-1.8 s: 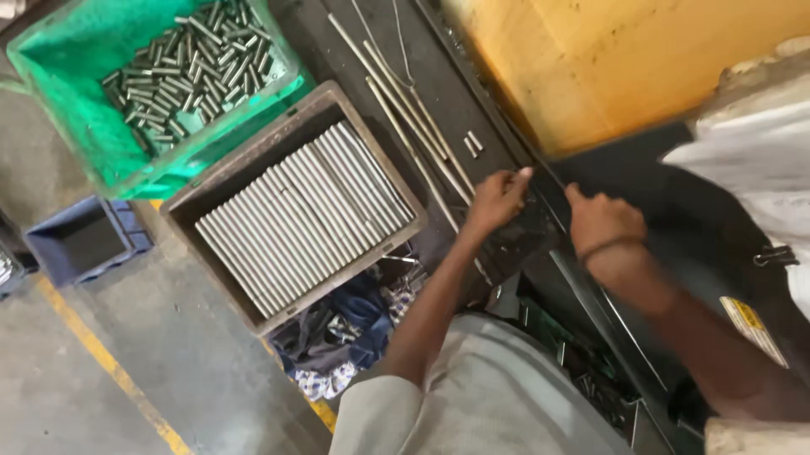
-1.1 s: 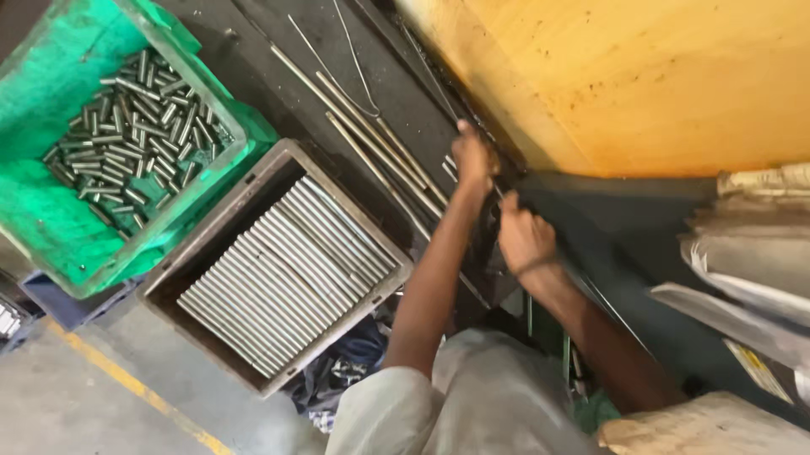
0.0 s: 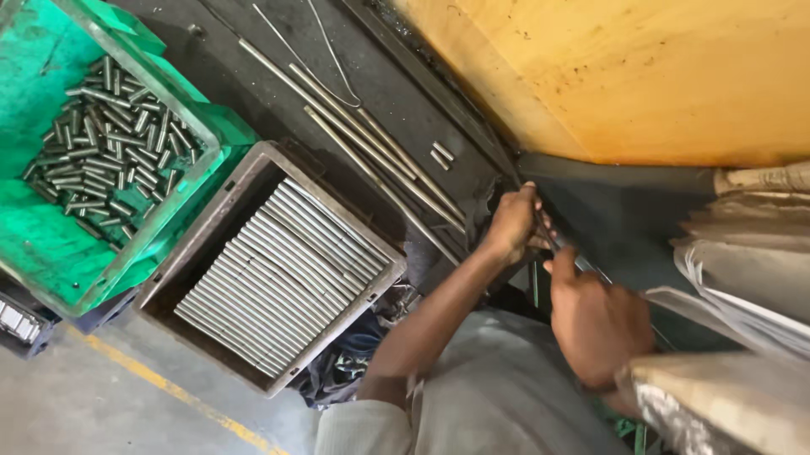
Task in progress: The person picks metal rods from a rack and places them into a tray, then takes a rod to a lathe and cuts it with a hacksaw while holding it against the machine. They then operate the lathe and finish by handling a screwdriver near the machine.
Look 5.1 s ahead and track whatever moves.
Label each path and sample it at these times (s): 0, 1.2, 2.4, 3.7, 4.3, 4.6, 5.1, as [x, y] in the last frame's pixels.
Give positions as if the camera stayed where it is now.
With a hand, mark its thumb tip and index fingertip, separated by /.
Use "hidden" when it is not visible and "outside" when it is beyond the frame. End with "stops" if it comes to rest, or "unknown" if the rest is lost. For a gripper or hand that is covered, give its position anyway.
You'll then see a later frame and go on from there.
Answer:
thin metal rod with hooked end: [519, 183] [472, 119] [504, 169] [474, 134] [473, 133] [480, 133] [471, 109]
left hand: [526, 179]/[539, 204] [481, 113]/[495, 149] [514, 153]/[520, 181] [479, 123]/[486, 166] [468, 131]/[477, 169] [472, 121]/[482, 154] [463, 89]/[473, 129]
right hand: [555, 278]/[571, 264] [527, 221]/[529, 189] [547, 277]/[540, 234] [539, 251]/[521, 200] [509, 265]/[505, 242] [516, 201]/[520, 232] [548, 186]/[550, 213]

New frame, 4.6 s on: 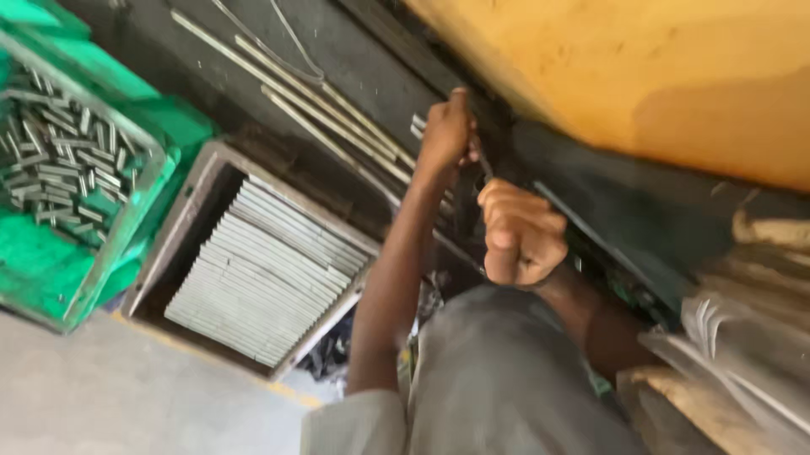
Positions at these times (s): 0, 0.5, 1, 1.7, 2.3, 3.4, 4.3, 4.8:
long thick steel rod: [376, 183] [376, 183] [376, 183] [373, 167] [387, 164] [374, 36] [507, 131] [506, 129]
thin metal rod with hooked end: [463, 114] [451, 87] [448, 161] [370, 177] [368, 175] [331, 167] stops
left hand: [460, 87]/[473, 125] [447, 50]/[461, 98] [462, 146]/[472, 195] [393, 194]/[396, 199] [393, 188]/[395, 193] outside/[400, 27] [548, 100]/[530, 115] [560, 107]/[517, 127]
right hand: [496, 218]/[506, 243] [534, 200]/[539, 224] [506, 404]/[522, 397] [468, 248]/[474, 237] [490, 239]/[507, 245] [568, 293]/[552, 237] [603, 162]/[562, 201] [596, 205]/[575, 223]

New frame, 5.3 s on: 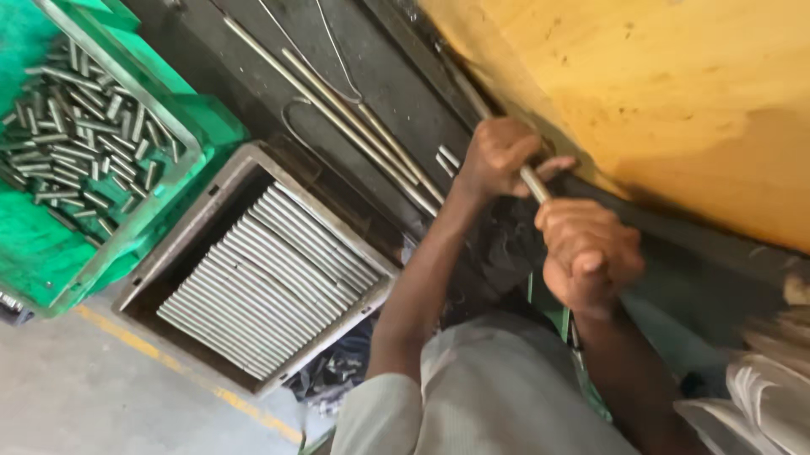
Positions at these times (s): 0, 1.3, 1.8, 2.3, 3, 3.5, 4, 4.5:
long thick steel rod: [528, 176] [535, 181] [516, 162] [568, 192] [540, 178] [544, 180] [538, 164] [524, 156]
left hand: [571, 160]/[527, 158] [577, 163]/[524, 170] [563, 135]/[525, 154] [612, 198]/[560, 180] [587, 189]/[536, 160] [581, 182]/[551, 160] [577, 177]/[543, 151] [575, 170]/[532, 141]
right hand: [606, 265]/[578, 269] [604, 281]/[585, 279] [553, 201]/[556, 240] [657, 266]/[632, 299] [611, 258]/[588, 276] [616, 252]/[594, 270] [597, 208]/[594, 246] [598, 236]/[577, 257]

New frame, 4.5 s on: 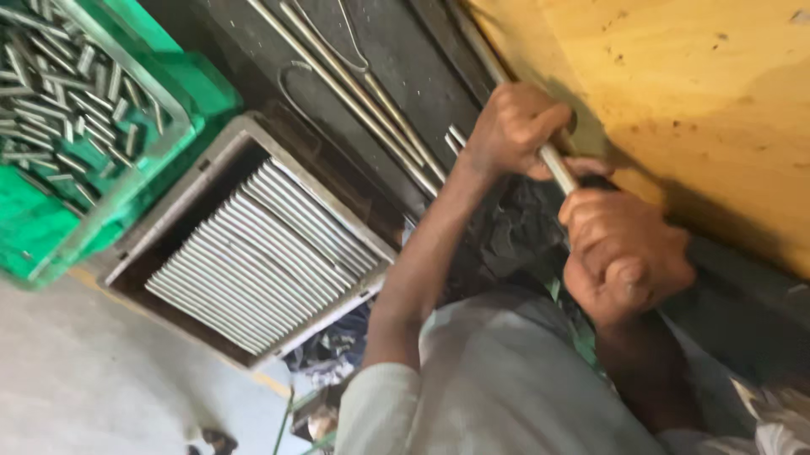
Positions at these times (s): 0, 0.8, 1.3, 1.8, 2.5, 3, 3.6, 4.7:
long thick steel rod: [548, 154] [535, 132] [547, 145] [548, 154] [562, 181] [568, 177] [569, 165] [574, 212]
left hand: [595, 168]/[554, 133] [585, 151]/[540, 124] [594, 170]/[550, 140] [588, 176]/[546, 147] [600, 198]/[575, 165] [606, 185]/[608, 147] [614, 202]/[589, 178] [633, 207]/[622, 175]
right hand: [634, 266]/[597, 271] [595, 207]/[583, 241] [636, 275]/[600, 277] [616, 276]/[592, 278] [634, 245]/[625, 288] [587, 241]/[618, 269] [652, 230]/[653, 290] [663, 300]/[683, 330]

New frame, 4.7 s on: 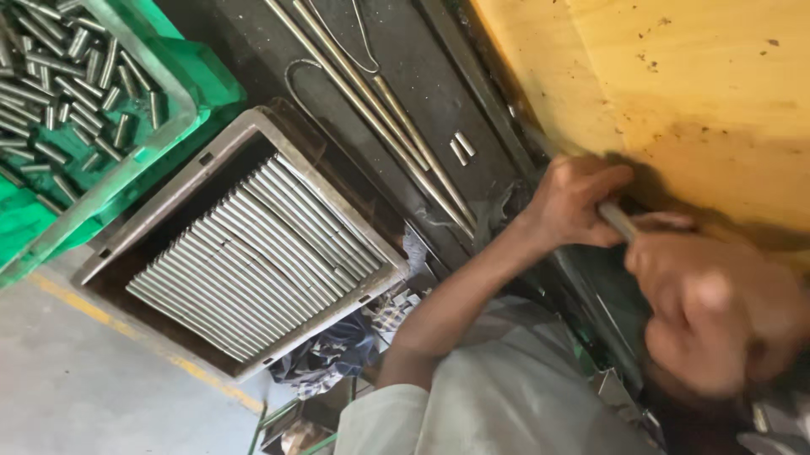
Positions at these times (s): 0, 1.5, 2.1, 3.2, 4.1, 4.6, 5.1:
long thick steel rod: [610, 212] [408, 188] [420, 201] [420, 201] [420, 201] [420, 201] hidden
thin metal rod with hooked end: [370, 181] [370, 181] [369, 169] [421, 330] [514, 363] [685, 270] [623, 282]
dark sliding machine door: [734, 327] [734, 327] [734, 327] [659, 255] [681, 217] [698, 185] [499, 181]
left hand: [638, 216]/[628, 184] [448, 256]/[434, 251] [435, 233]/[416, 229] [439, 365]/[443, 369] [544, 362]/[533, 358] [570, 260]/[565, 251] [492, 212]/[465, 203]
right hand: [695, 301]/[705, 333] [457, 272]/[450, 265] outside [585, 247]/[582, 242] [577, 418]/[571, 385] [594, 322]/[575, 316] [583, 347]/[571, 340]

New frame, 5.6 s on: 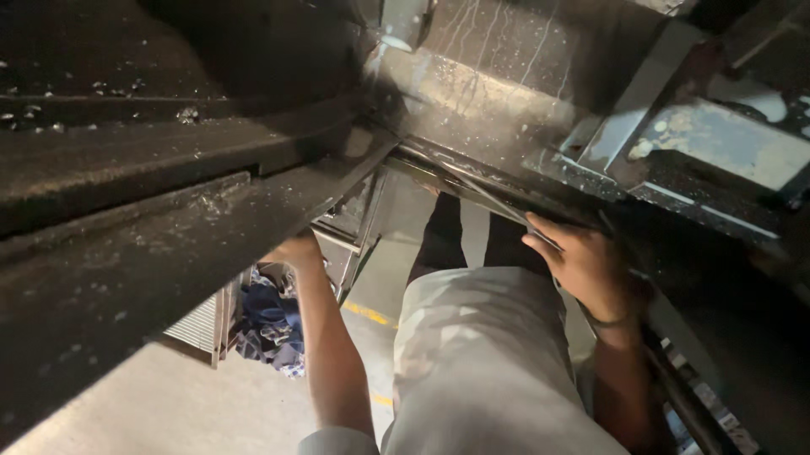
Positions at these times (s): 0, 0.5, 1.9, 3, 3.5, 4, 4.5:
thin metal rod with hooked end: [475, 187] [487, 176] [483, 162] [488, 190] [468, 213] [490, 220] [577, 275]
dark sliding machine door: [177, 240] [179, 275] [180, 267] [183, 217] [185, 208] [183, 215] [182, 220]
left hand: [289, 205]/[262, 204] [301, 220]/[287, 211] [312, 214]/[293, 205] [244, 188]/[217, 196] [223, 203]/[194, 207] [240, 197]/[219, 204] [259, 199]/[238, 201]
right hand: [524, 241]/[531, 217] [543, 228]/[547, 201] [524, 185]/[546, 168] [550, 251]/[575, 244] [532, 279]/[546, 276] [584, 306]/[607, 318] [637, 380]/[639, 374]

